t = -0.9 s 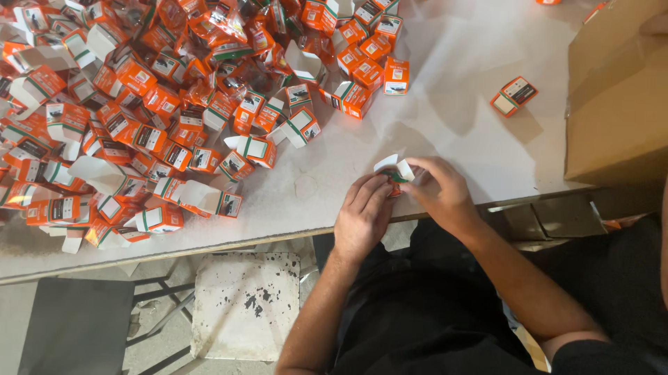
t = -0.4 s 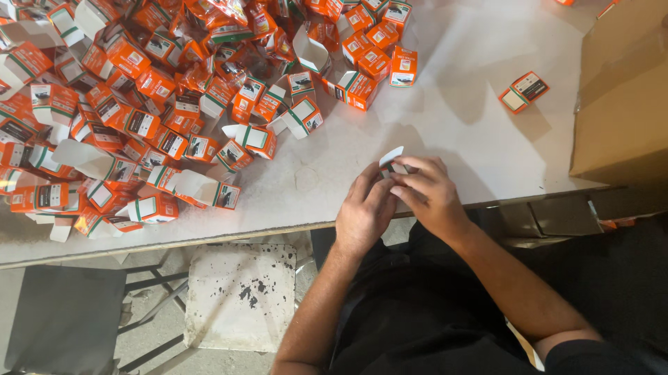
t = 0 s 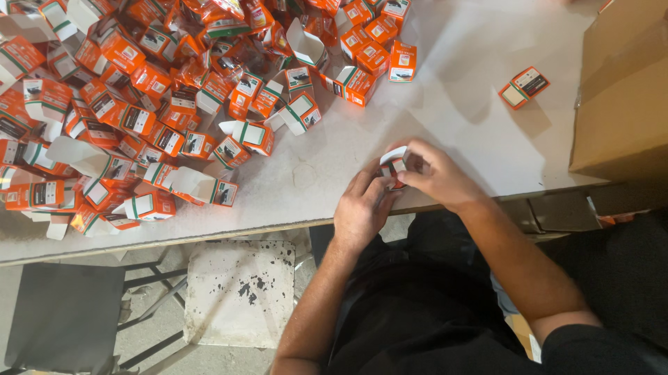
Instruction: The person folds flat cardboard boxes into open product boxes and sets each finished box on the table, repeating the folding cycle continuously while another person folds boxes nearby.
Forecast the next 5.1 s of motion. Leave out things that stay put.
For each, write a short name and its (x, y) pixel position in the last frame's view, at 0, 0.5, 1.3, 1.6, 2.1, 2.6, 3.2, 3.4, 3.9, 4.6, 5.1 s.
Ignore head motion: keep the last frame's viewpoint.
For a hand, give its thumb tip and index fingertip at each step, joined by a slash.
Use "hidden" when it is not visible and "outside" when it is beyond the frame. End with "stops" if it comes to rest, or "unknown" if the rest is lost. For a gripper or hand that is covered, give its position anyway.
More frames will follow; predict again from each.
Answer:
orange product box: (394, 170) (390, 176) (492, 55) (587, 4) stops
orange product box with green stripe: (354, 85) (354, 85) (354, 85) (354, 85) (354, 85) (354, 85) (379, 121) (390, 172) (388, 174) (390, 165) (386, 157)
orange plastic packet: hidden hidden hidden hidden (251, 32) (389, 135) (421, 161) (431, 169) hidden hidden hidden
pair of closed orange boxes: (364, 50) (364, 50) (364, 50) (373, 46) (479, 19) stops
left hand: (395, 193)/(388, 180) (392, 192)/(372, 174) (382, 187)/(373, 168) (380, 192)/(373, 174) (274, 57)/(263, 40) (376, 140)/(384, 132) (361, 120)/(376, 107) (367, 190)/(381, 179) (393, 193)/(381, 170) (392, 185)/(384, 156) (389, 186)/(379, 161)
right hand: (399, 176)/(393, 155) (394, 187)/(388, 173) (392, 83)/(396, 51) (375, 74)/(368, 53) (378, 151)/(372, 128) (382, 157)/(383, 127) (416, 157)/(424, 146) (409, 164)/(414, 145) (401, 151)/(405, 142) (401, 173)/(395, 157) (393, 174)/(389, 153)

